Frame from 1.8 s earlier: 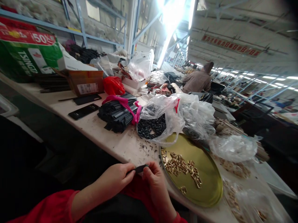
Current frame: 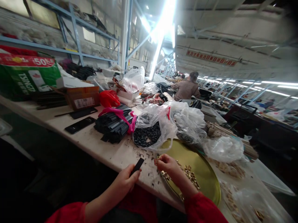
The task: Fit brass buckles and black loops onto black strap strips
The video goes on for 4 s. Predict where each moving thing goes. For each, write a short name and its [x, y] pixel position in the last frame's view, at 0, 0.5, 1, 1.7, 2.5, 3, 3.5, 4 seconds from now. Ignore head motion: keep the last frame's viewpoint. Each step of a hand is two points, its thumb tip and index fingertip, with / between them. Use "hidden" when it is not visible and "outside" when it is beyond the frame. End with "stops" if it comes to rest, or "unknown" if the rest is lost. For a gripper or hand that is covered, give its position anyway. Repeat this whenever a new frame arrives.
black strap strip: [136, 167] [127, 159] [131, 163] [136, 169] [137, 169] [134, 155] [135, 154] [130, 169]
brass buckle: [156, 161] [134, 163] [139, 159] [133, 171] [132, 168] hidden hidden hidden
small black loop: hidden hidden hidden hidden hidden hidden [144, 148] [142, 168]
left hand: [142, 172]/[142, 174] [135, 162]/[134, 164] [132, 163]/[131, 172] [134, 173]/[132, 180] [135, 170]/[129, 177] [134, 155]/[132, 161] [135, 154]/[134, 160] [132, 170]/[133, 174]
right hand: [156, 162]/[158, 164] [136, 167]/[132, 172] [140, 159]/[142, 158] [137, 171]/[135, 174] [135, 171]/[136, 175] [150, 142]/[148, 143] [145, 146]/[145, 150] [142, 165]/[144, 170]

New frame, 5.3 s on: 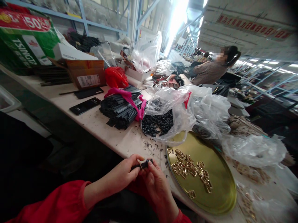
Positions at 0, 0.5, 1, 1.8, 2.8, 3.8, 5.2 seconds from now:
black strap strip: [141, 165] [141, 176] [141, 178] [140, 180] [137, 197] [135, 150] [141, 148]
brass buckle: [140, 165] hidden hidden [154, 179] [152, 195] hidden [155, 150]
small black loop: [148, 162] [145, 177] [144, 178] [143, 180] [138, 198] hidden hidden
left hand: [141, 170]/[147, 165] [139, 174]/[134, 174] unknown
right hand: [148, 163]/[149, 161] [151, 174]/[147, 175] unknown

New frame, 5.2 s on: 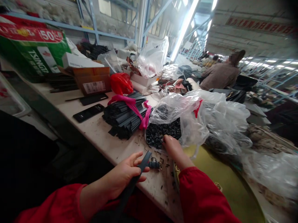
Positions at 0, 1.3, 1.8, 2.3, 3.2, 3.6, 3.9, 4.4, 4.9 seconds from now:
black strap strip: [136, 177] [148, 217] [152, 189] [147, 187] [147, 198] [150, 181] [151, 176] [141, 206] [143, 207]
brass buckle: hidden hidden hidden hidden hidden [183, 164] [159, 184] [146, 218] [156, 202]
small black loop: [163, 140] [150, 218] hidden hidden hidden hidden hidden hidden hidden
round gold tray: [217, 192] [217, 192] [217, 192] [211, 191] [219, 201] stops
left hand: [144, 174]/[145, 154] [148, 222]/outside [152, 196]/[153, 193] [151, 197]/[142, 200] [150, 208]/[142, 211] [155, 187]/[149, 195] [160, 184]/[156, 184] [150, 221]/[145, 218] [141, 214]/outside
right hand: [164, 143]/[163, 142] outside/[150, 212] outside/[195, 222] [240, 207]/[233, 198] [179, 159]/[180, 158] [186, 166]/[188, 170] [157, 189]/[155, 188] [150, 221]/[157, 194] [159, 205]/[159, 193]

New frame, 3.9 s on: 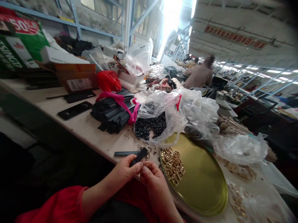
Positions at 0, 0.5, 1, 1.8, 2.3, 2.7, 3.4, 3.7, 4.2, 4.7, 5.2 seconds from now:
black strap strip: [139, 158] [129, 183] [131, 184] [141, 173] [138, 175] [137, 171] [134, 152] [134, 155] [136, 171] [132, 174] [127, 180]
brass buckle: [145, 162] [135, 189] [143, 176] [136, 176] [133, 176] [132, 170] hidden hidden hidden [132, 171] [146, 175]
small black loop: hidden hidden hidden hidden hidden hidden hidden [143, 153] [140, 169] [137, 174] [133, 180]
left hand: [146, 161]/[144, 164] [137, 189]/[134, 190] [131, 186]/[130, 194] [138, 177]/[134, 183] [136, 178]/[131, 183] [137, 175]/[130, 176] [135, 155]/[132, 160] [136, 156]/[135, 161] [136, 173]/[135, 179] [133, 174]/[131, 168] [132, 185]/[135, 182]
right hand: [143, 166]/[142, 166] [138, 190]/[144, 171] [145, 176]/[145, 170] [143, 170]/[138, 174] [138, 175]/[138, 179] [136, 175]/[133, 179] [155, 135]/[153, 135] [145, 152]/[141, 151] [140, 170]/[138, 171] [142, 170]/[139, 174] [139, 174]/[142, 180]

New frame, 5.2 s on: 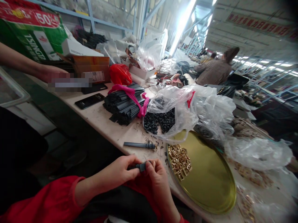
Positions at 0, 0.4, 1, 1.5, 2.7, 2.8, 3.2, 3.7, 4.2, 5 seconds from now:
black strap strip: [137, 167] [140, 180] [143, 182] [143, 185] [139, 141] [135, 142] [136, 143] [141, 142] stops
black strap strip: hidden hidden hidden hidden hidden hidden hidden [141, 140] [140, 154] [150, 146]
brass buckle: [154, 165] [154, 172] [153, 180] hidden hidden hidden hidden hidden [157, 147] [157, 147]
small black loop: [142, 167] [143, 175] [141, 179] hidden hidden hidden hidden hidden hidden hidden
left hand: [141, 171]/[144, 170] [144, 181]/[145, 177] [144, 180]/[145, 174] [141, 184]/[136, 194] [142, 131]/[141, 132] [138, 123]/[138, 125] [127, 105]/[125, 103] [130, 146]/[126, 147] [147, 145]/[147, 146] [150, 145]/[147, 152]
right hand: [147, 163]/[150, 169] [148, 171]/[144, 172] [143, 177]/[144, 179] [143, 181]/[141, 182] [147, 140]/[146, 139] [145, 141]/[145, 139] [146, 144]/[148, 137] unknown

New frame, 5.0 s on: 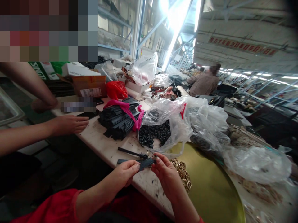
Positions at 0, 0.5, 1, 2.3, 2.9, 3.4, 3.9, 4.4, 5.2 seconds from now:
black strap strip: [143, 165] [142, 170] [142, 184] [144, 162] [137, 164] [136, 168] [131, 173] [131, 172] [128, 174]
brass buckle: hidden hidden hidden [150, 172] [143, 173] [140, 173] [135, 182] [134, 185] [133, 180]
small black loop: [154, 160] [150, 165] [144, 183] hidden hidden hidden hidden hidden hidden
left hand: [142, 164]/[140, 172] [141, 174]/[140, 179] [140, 191]/[141, 194] [144, 169]/[143, 174] [137, 170]/[135, 178] [136, 175]/[135, 180] [138, 180]/[138, 179] [135, 179]/[135, 182] [132, 181]/[132, 180]
right hand: [157, 158]/[155, 155] [152, 167]/[152, 167] [144, 187]/[145, 183] [152, 171]/[147, 172] [141, 174]/[141, 165] [140, 177]/[141, 165] [137, 183]/[131, 172] [134, 183]/[134, 176] [130, 185]/[131, 176]

